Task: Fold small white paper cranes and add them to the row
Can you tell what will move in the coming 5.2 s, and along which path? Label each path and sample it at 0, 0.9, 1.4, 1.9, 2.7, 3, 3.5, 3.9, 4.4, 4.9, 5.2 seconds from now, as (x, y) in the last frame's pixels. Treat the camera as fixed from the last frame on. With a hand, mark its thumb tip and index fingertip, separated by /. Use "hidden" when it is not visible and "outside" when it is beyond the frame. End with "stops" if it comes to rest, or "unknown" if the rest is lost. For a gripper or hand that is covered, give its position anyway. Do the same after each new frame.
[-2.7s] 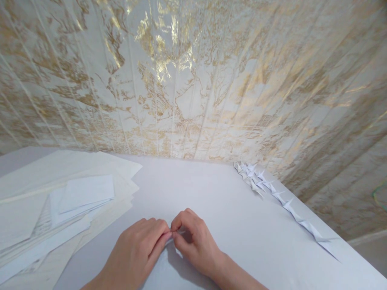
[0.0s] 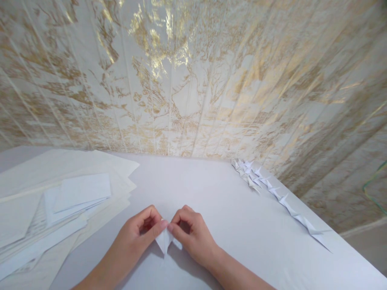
partly folded white paper crane: (165, 238) (162, 233) (166, 241) (166, 240) (168, 242) (167, 242) (164, 243) (168, 233) (182, 220) (179, 219) (177, 220)
left hand: (167, 219)/(158, 232) (160, 230)/(165, 228) (155, 241)/(159, 241) (158, 246)/(161, 245) (155, 240)/(159, 247) (153, 242)/(160, 246) (158, 250)/(165, 243) (169, 229)/(172, 233) (181, 212)/(184, 219) (180, 208)/(181, 214) (182, 207)/(181, 215)
right hand: (169, 226)/(174, 236) (179, 225)/(171, 219) (181, 234)/(173, 239) (180, 240)/(173, 242) (175, 245)/(168, 242) (173, 247)/(168, 241) (175, 235)/(172, 238) (176, 227)/(174, 230) (189, 210)/(184, 213) (185, 214)/(184, 213) (184, 217)/(183, 214)

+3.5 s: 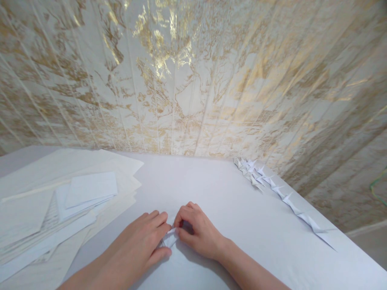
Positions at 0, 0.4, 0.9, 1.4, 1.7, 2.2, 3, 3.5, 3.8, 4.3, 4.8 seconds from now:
partly folded white paper crane: (170, 238) (173, 229) (186, 217) (183, 216) (181, 217) (182, 218) (177, 217) (177, 214) (177, 213) (182, 206) (178, 208)
left hand: (164, 245)/(171, 239) (174, 225)/(177, 229) (186, 209)/(188, 216) (185, 206)/(185, 211) (187, 205)/(186, 212) (182, 210)/(186, 209) (183, 199)/(181, 207) (185, 206)/(182, 210) (184, 204)/(182, 211) (183, 199)/(178, 190) (188, 201)/(182, 194)
right hand: (180, 231)/(178, 234) (181, 223)/(178, 226) (193, 207)/(188, 210) (189, 211)/(188, 210) (189, 214)/(187, 211) (188, 211)/(185, 212) (181, 211)/(184, 210) (182, 211)/(185, 211) (182, 210)/(186, 212) (186, 199)/(192, 206) (184, 204)/(187, 209)

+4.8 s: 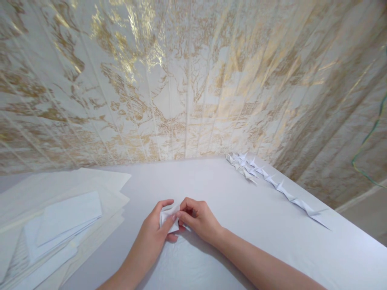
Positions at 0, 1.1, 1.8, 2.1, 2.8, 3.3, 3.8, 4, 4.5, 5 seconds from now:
partly folded white paper crane: (170, 220) (173, 224) (175, 220) (174, 217) (175, 212) (175, 221) (174, 219) (175, 221) (173, 224) (175, 219)
left hand: (179, 210)/(174, 202) (177, 221)/(177, 204) (187, 219)/(186, 221) (184, 210)/(185, 218) (178, 208)/(180, 218) (178, 210)/(181, 223) (176, 208)/(179, 222) (177, 210)/(181, 221) (182, 214)/(180, 226) (180, 211)/(179, 219)
right hand: (176, 214)/(179, 219) (181, 219)/(174, 219) (181, 215)/(174, 220) (181, 208)/(181, 221) (183, 201)/(187, 213) (181, 204)/(189, 215) (187, 195)/(191, 210) (182, 202)/(187, 213) (178, 208)/(185, 213) (192, 189)/(195, 201)

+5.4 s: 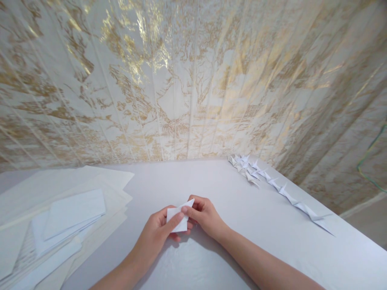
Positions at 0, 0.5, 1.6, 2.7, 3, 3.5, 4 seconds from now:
partly folded white paper crane: (178, 218) (184, 213) (175, 218) (177, 219) stops
left hand: (186, 211)/(188, 217) (191, 219)/(195, 212) (183, 210)/(182, 222) (186, 212)/(183, 224) (186, 213)/(180, 225) stops
right hand: (182, 209)/(190, 215) (189, 194)/(196, 210) (188, 209)/(191, 217) (186, 211)/(191, 220) (185, 210)/(193, 221) (189, 198)/(193, 220) (185, 207)/(191, 221)

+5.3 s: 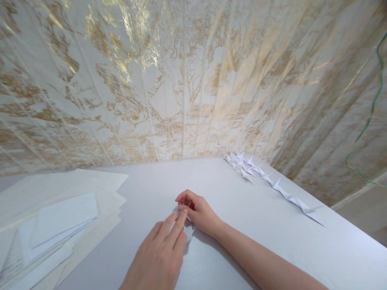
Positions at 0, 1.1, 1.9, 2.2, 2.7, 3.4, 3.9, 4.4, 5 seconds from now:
partly folded white paper crane: (187, 228) (174, 236) (172, 242) (173, 242) (173, 242) (168, 236) (165, 247) (166, 247) (169, 239)
left hand: (176, 244)/(182, 240) (163, 251)/(173, 245) (157, 248)/(173, 245) (161, 247)/(170, 247) (162, 244)/(171, 246) (159, 238)/(165, 247) (159, 237)/(165, 245) (156, 244)/(165, 247) (169, 234)/(169, 237)
right hand: (181, 206)/(178, 204) (186, 218)/(178, 219) (179, 244)/(176, 240) (179, 243)/(177, 240) (179, 247)/(173, 241) (165, 244)/(169, 238) (166, 253)/(172, 244) (167, 255)/(173, 248) (167, 226)/(173, 227)

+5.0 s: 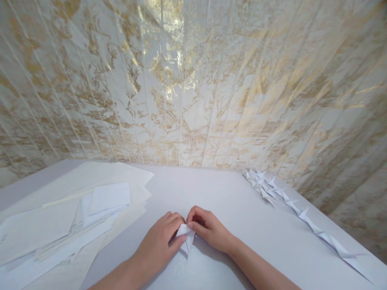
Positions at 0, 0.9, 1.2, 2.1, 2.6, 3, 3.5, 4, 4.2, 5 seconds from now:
partly folded white paper crane: (186, 238) (188, 239) (186, 238) (183, 235) (183, 221) (179, 221) (180, 222) (183, 229) (184, 228) (188, 228)
left hand: (185, 234)/(185, 236) (188, 226)/(189, 235) (188, 224)/(189, 236) (193, 226)/(190, 226) (186, 215)/(185, 211) (186, 216)/(186, 216) (187, 221)/(187, 217) (189, 230)/(191, 217) (189, 233)/(190, 214) (190, 222)/(193, 218)
right hand: (186, 224)/(191, 227) (191, 229)/(194, 231) (185, 233)/(193, 230) (188, 228)/(190, 227) (187, 220)/(193, 222) (184, 223)/(187, 226) (187, 217)/(191, 228) (188, 227)/(182, 223) (192, 224)/(184, 227) (190, 224)/(181, 227)

